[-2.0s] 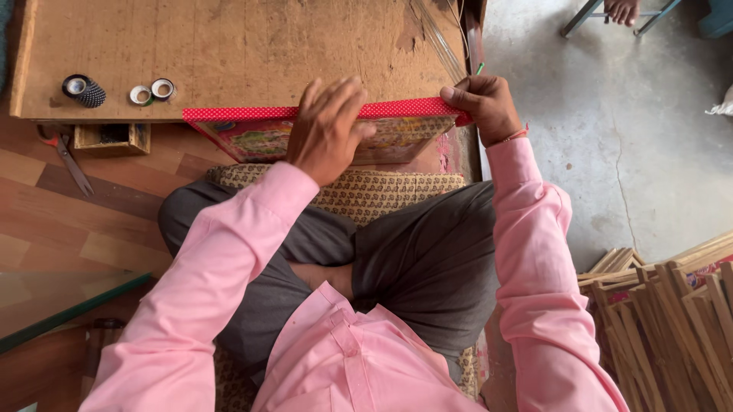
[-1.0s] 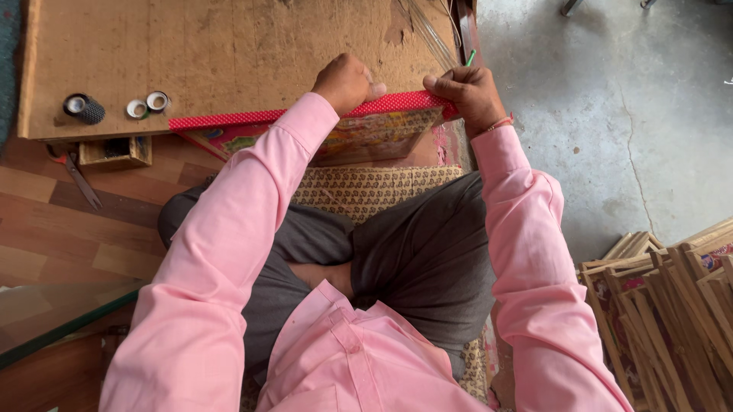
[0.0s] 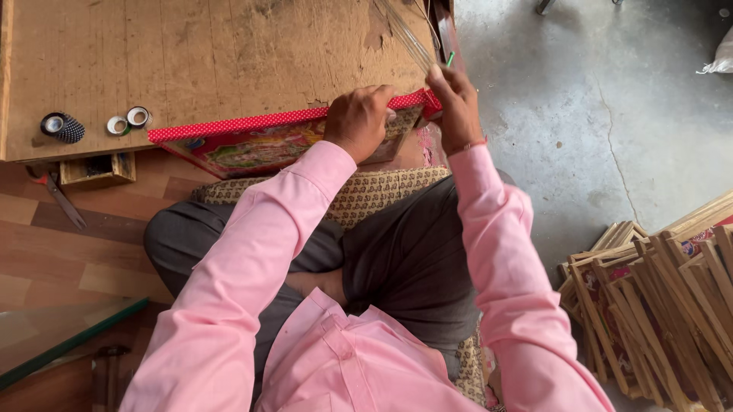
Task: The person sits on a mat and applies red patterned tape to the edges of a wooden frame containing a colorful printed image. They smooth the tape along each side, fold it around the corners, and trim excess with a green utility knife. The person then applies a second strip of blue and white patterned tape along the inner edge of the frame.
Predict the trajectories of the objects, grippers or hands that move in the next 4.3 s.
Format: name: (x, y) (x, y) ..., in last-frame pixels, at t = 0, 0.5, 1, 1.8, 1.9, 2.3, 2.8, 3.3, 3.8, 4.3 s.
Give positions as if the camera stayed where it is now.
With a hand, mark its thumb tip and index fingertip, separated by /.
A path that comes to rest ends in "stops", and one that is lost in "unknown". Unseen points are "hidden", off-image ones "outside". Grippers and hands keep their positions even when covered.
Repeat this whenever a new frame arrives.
framed deity picture with red taped edges: (292, 142) (293, 144) (291, 140) (277, 146) (270, 148) (269, 113) (273, 85) (274, 84) (273, 98) (276, 108)
red polka-dot tape roll: (432, 109) (426, 113) (427, 110) (431, 107) (431, 106) (434, 104) (373, 170) (353, 167) (350, 164) (353, 169)
left hand: (387, 109)/(391, 95) (421, 109)/(416, 93) (402, 110)/(395, 102) (171, 139)/(155, 126) (171, 142)/(154, 128) (145, 123)/(116, 115) (223, 154)/(234, 151) (221, 137)/(235, 141) (304, 167)/(293, 153) (355, 188)/(353, 173)
right hand: (432, 74)/(426, 76) (437, 90)/(428, 90) (427, 87)/(437, 82) (393, 92)/(408, 81) (354, 113)/(368, 91) (349, 94)/(355, 78) (359, 94)/(353, 105) (355, 127)/(349, 134) (366, 121)/(348, 134) (351, 138)/(345, 145)

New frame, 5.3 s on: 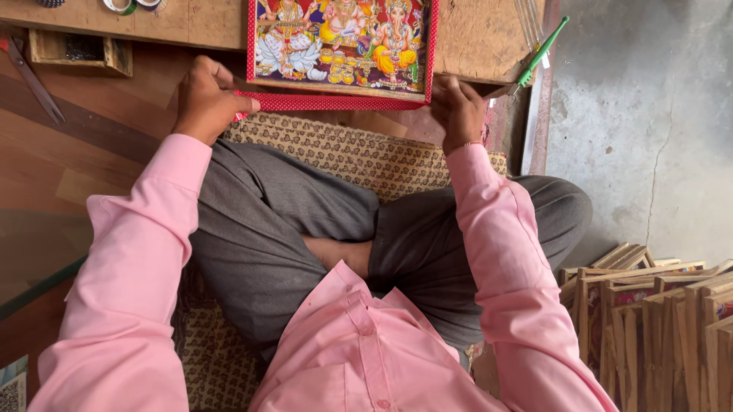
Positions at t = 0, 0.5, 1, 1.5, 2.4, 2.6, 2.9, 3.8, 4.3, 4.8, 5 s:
framed deity picture with red taped edges: (341, 32) (341, 40) (337, 45) (331, 50) (349, 49) (354, 48) (330, 40) (269, 33) stops
red polka-dot tape roll: (237, 113) (234, 97) (235, 89) (233, 88) (246, 90) (261, 104) (259, 110) (244, 114) (231, 110) (228, 105) (228, 104)
left hand: (255, 104)/(229, 83) (258, 91)/(249, 69) (259, 72)/(257, 67) (257, 71)/(255, 66) (267, 75)/(265, 72) (280, 88)/(276, 90) (277, 93)/(276, 94) (274, 88)/(273, 92) (265, 85)/(267, 88) stops
right hand: (448, 81)/(441, 82) (427, 106)/(434, 95) (434, 100)/(440, 97) (432, 98)/(438, 98) (448, 96)/(454, 91) (456, 84)/(459, 75) (420, 108)/(446, 64) (330, 175)/(335, 171) (310, 152)/(318, 148) (272, 103)/(270, 90) (272, 103)/(271, 90)

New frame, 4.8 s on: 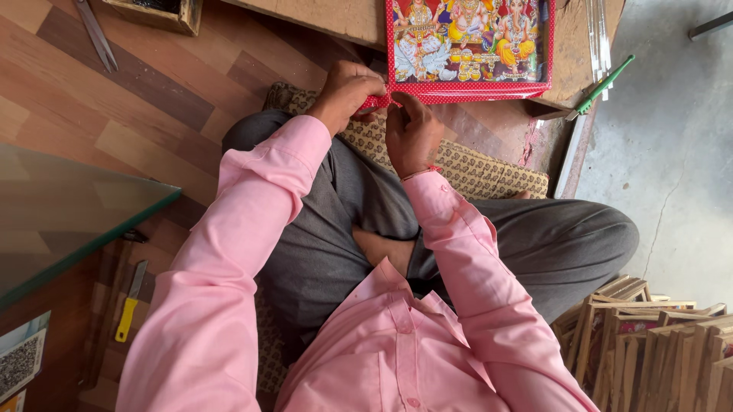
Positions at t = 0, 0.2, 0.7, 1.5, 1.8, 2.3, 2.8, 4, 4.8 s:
framed deity picture with red taped edges: (470, 37) (470, 37) (470, 37) outside outside (576, 61) (665, 121) (655, 171) (613, 166)
red polka-dot tape roll: (371, 104) (371, 103) (342, 4) outside stops
left hand: (382, 87)/(386, 87) (383, 85)/(386, 87) (346, 16)/outside (413, 48)/(413, 54) (442, 74)/(444, 73) (495, 6)/outside outside (684, 110)/(665, 53) (645, 65)/(597, 60)
right hand: (395, 107)/(396, 93) (394, 106)/(395, 94) (419, 167)/(421, 161) (464, 98)/(489, 89) (528, 96)/(527, 81) (566, 170)/(585, 134) outside (673, 125)/(707, 75) outside

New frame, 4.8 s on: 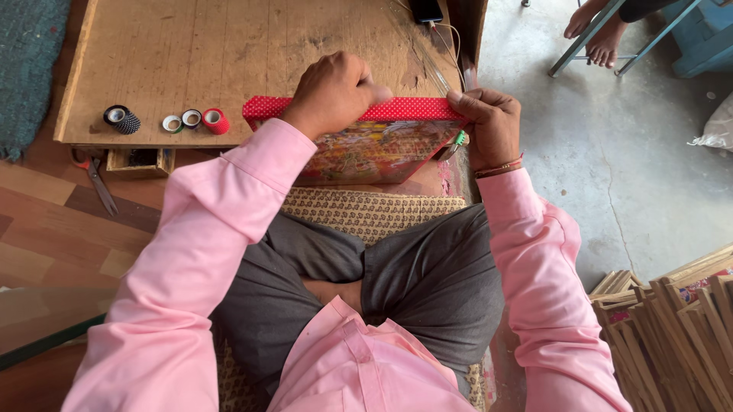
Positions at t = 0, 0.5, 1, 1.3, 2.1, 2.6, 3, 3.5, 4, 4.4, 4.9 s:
framed deity picture with red taped edges: (361, 140) (358, 137) (356, 143) (355, 142) (349, 140) (348, 140) (344, 140) (382, 131) (359, 138) (361, 134) (367, 133)
left hand: (387, 97)/(362, 102) (392, 95)/(364, 98) (385, 90)/(361, 92) (345, 94)/(325, 89) (308, 41)/(300, 57) (285, 77)/(278, 83) (287, 77)/(277, 83) (282, 81)/(277, 82) (280, 85)/(276, 86) (280, 80)/(277, 79) (279, 79)/(279, 77)
right hand: (454, 96)/(454, 101) (461, 87)/(456, 88) (393, 122)/(390, 98) (393, 122)/(390, 96) (350, 124)/(347, 94) (348, 123)/(345, 93) (347, 116)/(347, 94) (325, 121)/(313, 88) (419, 113)/(426, 92) (431, 111)/(442, 87) (454, 114)/(465, 96)

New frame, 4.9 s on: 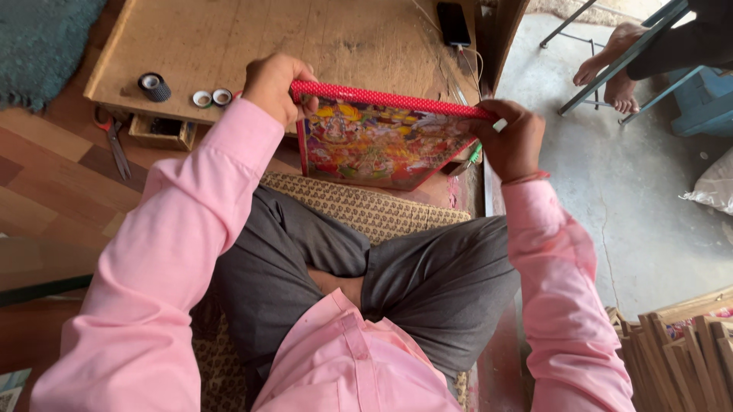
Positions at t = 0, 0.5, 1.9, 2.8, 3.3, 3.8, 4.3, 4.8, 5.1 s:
framed deity picture with red taped edges: (384, 135) (377, 134) (376, 132) (372, 111) (374, 93) (366, 124) (347, 101) stops
red polka-dot tape roll: (239, 101) (239, 101) (239, 101) (227, 99) (196, 83) (190, 71) stops
left hand: (306, 74)/(306, 73) (444, 111)/(446, 108) (315, 82)/(306, 71) (239, 123)/(220, 101) (187, 86)/(187, 81) (247, 95)/(227, 79) (313, 161)/(289, 121) (345, 217)/(345, 207) (352, 228)/(354, 221)
right hand: (469, 126)/(481, 110) (465, 118)/(474, 104) (497, 91)/(471, 93) (401, 144)/(404, 131) (416, 56)/(414, 59) (422, 129)/(415, 126) (379, 199)/(380, 198) (365, 238)/(367, 234) (369, 244)/(369, 242)

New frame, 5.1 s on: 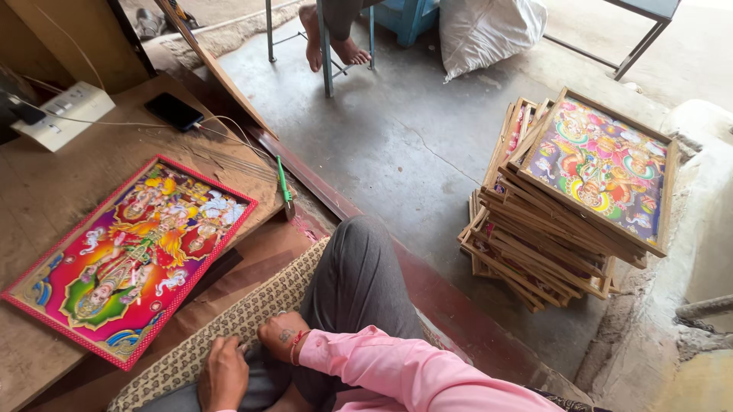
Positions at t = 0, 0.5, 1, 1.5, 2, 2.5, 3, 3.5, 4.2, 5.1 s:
green-handled cutter: (283, 181) (283, 181) (283, 181) (283, 181) (283, 173) (293, 149) (293, 201) (297, 206) (305, 213) (305, 213)
left hand: (243, 349)/(239, 340) (236, 348)/(234, 333) (232, 350)/(231, 338) (235, 257)/(226, 254) (259, 183)/(250, 174) (266, 183)/(266, 169) (288, 237)/(284, 221) (279, 366)/(270, 365) (278, 398)/(265, 382) (271, 331)/(266, 339)
right hand: (272, 341)/(272, 338) (274, 340)/(267, 332) (258, 330)/(261, 325) (288, 183)/(295, 183) (284, 194)/(296, 190) (293, 173)/(302, 174) (309, 212)/(311, 209) (290, 205)/(295, 204) (264, 397)/(268, 391) (273, 328)/(260, 325)

